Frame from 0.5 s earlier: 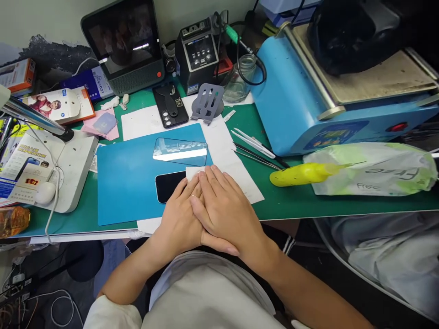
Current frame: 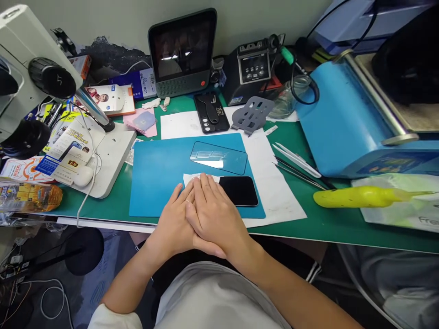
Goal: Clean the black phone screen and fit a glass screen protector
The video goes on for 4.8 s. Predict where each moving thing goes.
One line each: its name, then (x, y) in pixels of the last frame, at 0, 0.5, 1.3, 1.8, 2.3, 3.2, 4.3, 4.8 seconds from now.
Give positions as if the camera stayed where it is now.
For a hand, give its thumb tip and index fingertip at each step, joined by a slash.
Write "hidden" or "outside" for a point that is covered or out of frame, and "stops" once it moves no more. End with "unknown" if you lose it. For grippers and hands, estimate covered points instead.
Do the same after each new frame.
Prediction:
white cleaning wipe: (196, 181) (200, 198) (241, 177) (197, 178) (197, 195) (235, 177) (236, 187) (206, 173)
left hand: (231, 258)/(210, 186) (249, 296)/(214, 206) (325, 278)/(268, 187) (251, 255)/(211, 181) (260, 275)/(213, 204) (314, 268)/(259, 185) (315, 282)/(262, 193) (255, 244)/(222, 180)
right hand: (190, 201)/(194, 179) (198, 226)/(198, 198) (251, 206)/(245, 180) (197, 200)/(195, 178) (202, 224)/(198, 197) (237, 207)/(238, 178) (243, 218)/(239, 188) (201, 199)/(206, 173)

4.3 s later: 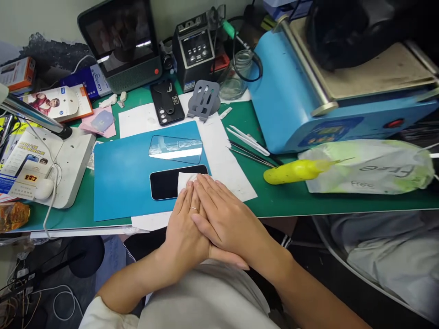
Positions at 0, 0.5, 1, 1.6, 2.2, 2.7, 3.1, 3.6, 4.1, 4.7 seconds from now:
white cleaning wipe: (187, 181) (160, 172) (156, 191) (193, 171) (147, 183) (174, 192) (192, 177) (166, 174) (154, 189) (195, 186)
left hand: (251, 259)/(211, 184) (203, 233)/(177, 175) (208, 271)/(173, 195) (256, 253)/(216, 174) (195, 251)/(163, 184) (240, 280)/(192, 195) (266, 261)/(217, 181) (220, 241)/(184, 176) (205, 258)/(167, 193) (261, 267)/(213, 192)
right hand: (192, 210)/(192, 181) (157, 198)/(163, 170) (157, 221)/(158, 191) (195, 200)/(198, 171) (146, 210)/(151, 182) (177, 226)/(176, 194) (202, 210)/(197, 177) (171, 200)/(166, 170) (156, 221)/(150, 190) (198, 222)/(195, 189)

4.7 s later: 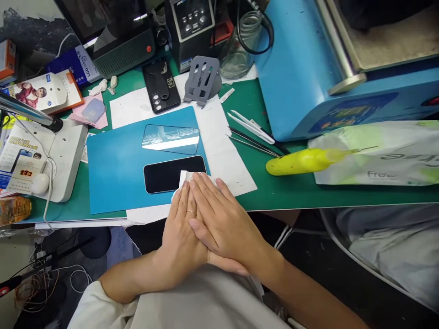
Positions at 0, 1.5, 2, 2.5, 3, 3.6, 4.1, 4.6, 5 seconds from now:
white cleaning wipe: (188, 180) (165, 185) (189, 170) (161, 172) (145, 183) (185, 178) (178, 160) (154, 178) (116, 163)
left hand: (252, 261)/(206, 186) (225, 261)/(184, 189) (259, 247)/(214, 173) (211, 238)/(176, 170) (192, 249)/(159, 183) (250, 263)/(207, 183) (228, 234)/(198, 166) (157, 201)/(163, 185) (114, 176)/(123, 166)
right hand: (190, 217)/(188, 183) (168, 219)/(168, 187) (199, 202)/(197, 170) (164, 196)/(161, 166) (147, 209)/(146, 181) (192, 210)/(191, 178) (178, 188)/(175, 156) (157, 195)/(157, 167) (171, 153)/(169, 125)

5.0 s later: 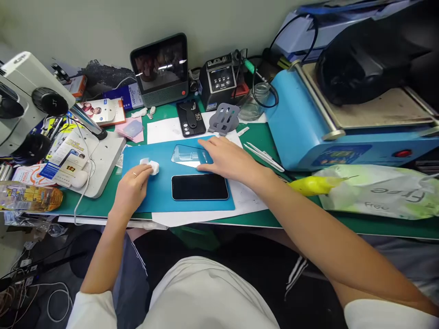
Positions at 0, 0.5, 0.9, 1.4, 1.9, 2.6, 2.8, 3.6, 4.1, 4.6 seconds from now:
black-edged glass screen protector: (193, 155) (194, 154) (202, 164) (206, 177) (200, 186) (201, 180) (202, 187) (207, 187) (204, 189) (203, 190)
left hand: (150, 176)/(157, 170) (166, 177)/(163, 156) (176, 187)/(169, 152) (181, 200)/(174, 153) (182, 204)/(182, 174) (181, 208)/(181, 173) (184, 207)/(187, 179) (186, 207)/(183, 176) (184, 203)/(183, 176) (183, 204)/(183, 175)
right hand: (198, 166)/(198, 144) (201, 163)/(195, 142) (221, 175)/(208, 172) (225, 187)/(212, 167) (210, 198)/(199, 179) (219, 180)/(207, 173) (221, 175)/(207, 181) (222, 199)/(216, 168) (220, 202)/(217, 174) (220, 202)/(216, 175)

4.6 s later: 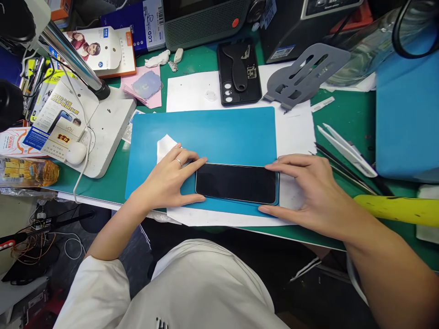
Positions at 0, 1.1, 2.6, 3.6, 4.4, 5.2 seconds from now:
white cleaning wipe: (167, 147) (167, 147) (167, 147) (167, 147) (169, 156) (196, 170)
black-edged glass screen protector: (237, 184) (235, 183) (236, 180) (236, 180) (244, 178) (244, 178)
left hand: (206, 198)/(211, 161) (206, 196)/(210, 163) (206, 193)/(210, 161) (205, 189)/(211, 159) (174, 164)/(174, 164) (202, 189)/(209, 183)
right hand: (259, 203)/(261, 166) (260, 204)/(261, 166) (261, 200)/(260, 166) (264, 198)/(262, 164) (293, 186)/(285, 163) (302, 190)/(293, 164)

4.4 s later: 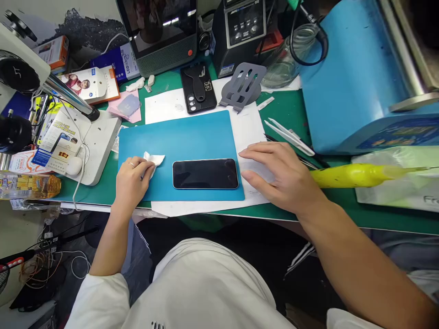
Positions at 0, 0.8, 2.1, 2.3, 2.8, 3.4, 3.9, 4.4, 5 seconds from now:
white cleaning wipe: (153, 162) (176, 171) (182, 167) (186, 165) (186, 163) (199, 171) (202, 170) (195, 165) (212, 173)
left hand: (153, 166)/(155, 167) (176, 184)/(183, 179) (185, 191)/(192, 174) (191, 190)/(198, 172) (196, 192)/(200, 170) (203, 200)/(211, 179) (204, 197)/(213, 177) (202, 194)/(208, 172) (212, 207)/(221, 182)
right hand: (242, 172)/(232, 155) (248, 175)/(237, 155) (250, 177)/(242, 159) (250, 177)/(241, 159) stops

